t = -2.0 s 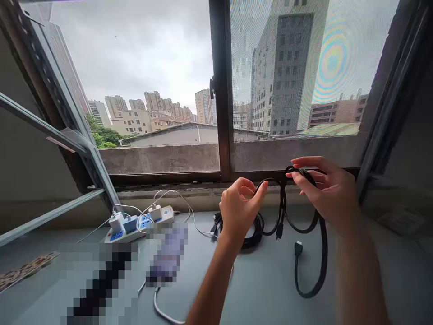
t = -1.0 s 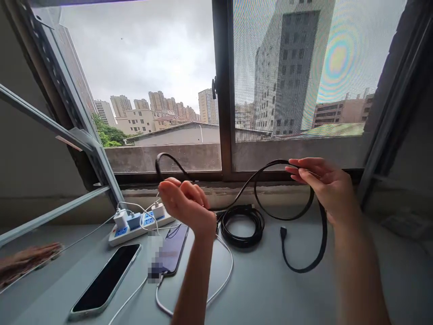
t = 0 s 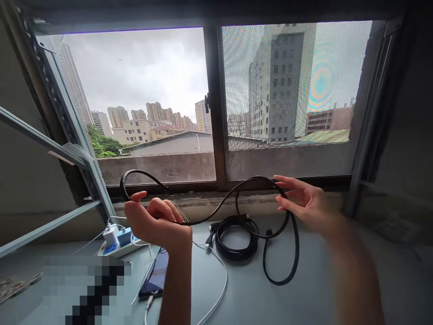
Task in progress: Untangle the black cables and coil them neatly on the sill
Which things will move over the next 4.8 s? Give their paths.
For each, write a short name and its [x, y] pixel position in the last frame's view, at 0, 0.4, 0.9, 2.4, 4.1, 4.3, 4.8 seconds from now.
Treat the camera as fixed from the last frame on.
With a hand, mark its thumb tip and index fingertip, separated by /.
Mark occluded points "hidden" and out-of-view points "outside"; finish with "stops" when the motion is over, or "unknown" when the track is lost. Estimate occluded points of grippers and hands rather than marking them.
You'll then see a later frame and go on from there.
black HDMI cable: [250, 199] [233, 208] [253, 211] [284, 237] [296, 211] [264, 194] [255, 207]
left hand: [133, 201]/[152, 197] [98, 205]/[120, 197] [124, 188]/[149, 184] [271, 225]/[257, 181] [279, 207]/[277, 193] [245, 189]/[244, 180] [236, 193]/[237, 190]
right hand: [276, 197]/[274, 178] [299, 184]/[296, 182] [340, 182]/[345, 162] [278, 210]/[269, 184] unknown

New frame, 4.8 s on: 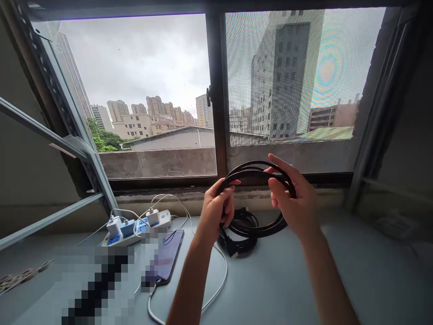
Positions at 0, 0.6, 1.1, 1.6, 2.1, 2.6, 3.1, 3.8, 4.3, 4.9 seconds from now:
black HDMI cable: [256, 200] [254, 207] [245, 197] [240, 194] [240, 200] [245, 205] [246, 208] [237, 211] [238, 225] [239, 230]
left hand: [237, 187]/[238, 184] [233, 175]/[244, 196] [231, 174]/[221, 199] [219, 174]/[202, 204] [208, 171]/[201, 202] [221, 173]/[208, 203] [231, 178]/[221, 199] [223, 200]/[222, 200] [224, 220]/[223, 213] [217, 206]/[219, 205]
right hand: [268, 179]/[268, 159] [269, 174]/[261, 173] [257, 178]/[257, 164] [253, 183]/[254, 168] [257, 186]/[259, 203] [287, 169]/[259, 169] [260, 184]/[252, 177] [249, 203]/[240, 189] [252, 216]/[242, 208] [248, 216]/[248, 209]

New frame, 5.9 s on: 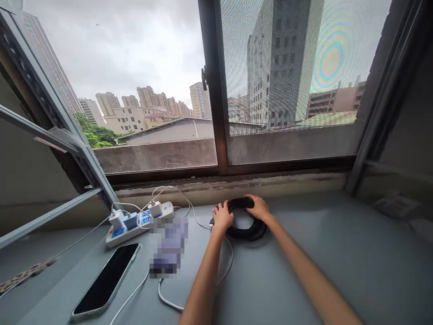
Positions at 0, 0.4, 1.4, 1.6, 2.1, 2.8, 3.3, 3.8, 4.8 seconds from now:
left hand: [230, 214]/[226, 201] [223, 203]/[219, 201] [227, 199]/[224, 196] [262, 220]/[257, 209] [259, 227]/[261, 210] [227, 201]/[223, 197] [223, 211]/[217, 207] [222, 210]/[216, 207] [221, 206]/[217, 207]
right hand: [245, 206]/[244, 197] [254, 195]/[255, 193] [258, 205]/[260, 204] stops

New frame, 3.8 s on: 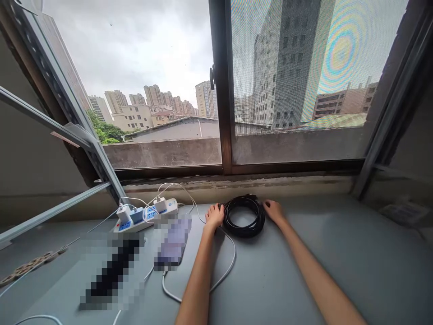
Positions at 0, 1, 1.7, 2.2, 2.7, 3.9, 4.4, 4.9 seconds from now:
black HDMI cable: [244, 215] [244, 215] [243, 214] [244, 214] [244, 213] [287, 215] [292, 212] [296, 209]
coiled black cable bundle: [244, 220] [244, 220] [244, 220] [244, 220] [244, 220] [287, 221] [293, 217] [297, 215]
left hand: [225, 208]/[219, 205] [224, 204]/[220, 205] [228, 210]/[225, 205] [228, 205]/[225, 202] [230, 212]/[223, 208] [281, 226]/[268, 218] [301, 249]/[305, 237] [284, 225]/[293, 228]

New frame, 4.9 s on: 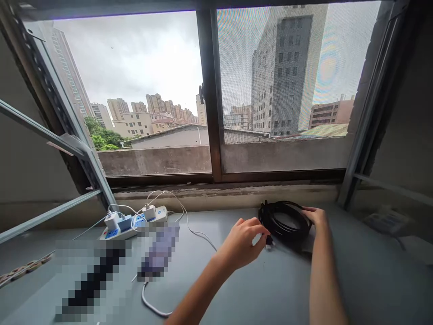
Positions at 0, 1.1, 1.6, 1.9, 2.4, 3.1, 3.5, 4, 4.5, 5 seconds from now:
black HDMI cable: hidden [230, 234] [230, 237] [227, 235] [220, 224] [241, 213] [237, 213] [235, 217] [221, 223] [212, 232]
left hand: [263, 235]/[272, 239] [245, 245]/[243, 239] [226, 227]/[226, 236] [228, 228]/[229, 232] [206, 220]/[215, 218] [200, 215]/[206, 220] [194, 217]/[199, 219] [227, 226]/[228, 227] [234, 234]/[236, 234] [232, 232]/[229, 242]
right hand: [300, 204]/[302, 206] [222, 194]/[222, 184] [235, 196]/[237, 206] [224, 212]/[236, 220] [244, 168]/[242, 177] [281, 166]/[277, 178] [279, 159]/[269, 157] [247, 172]/[256, 161] [232, 195]/[229, 186] [202, 221]/[213, 200]

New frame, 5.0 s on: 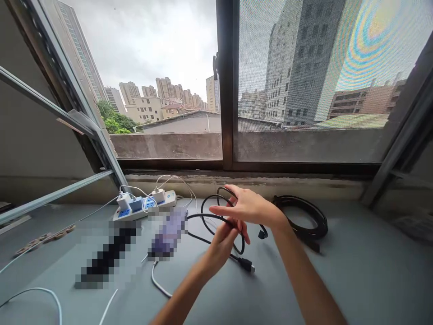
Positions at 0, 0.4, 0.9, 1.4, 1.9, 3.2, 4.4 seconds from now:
black HDMI cable: [222, 221] [221, 218] [275, 176] [276, 170] [275, 166] [263, 197] [269, 181]
left hand: [244, 224]/[240, 233] [242, 222]/[249, 230] [229, 221]/[230, 216] [238, 175]/[227, 159] [241, 162]/[241, 152] [239, 178]/[241, 180] [271, 195]/[275, 236]
right hand: [212, 209]/[223, 187] [231, 205]/[226, 182] [274, 160]/[278, 140] [302, 164]/[315, 132] [314, 140]/[308, 137] [254, 182]/[247, 163] [272, 173]/[281, 181]

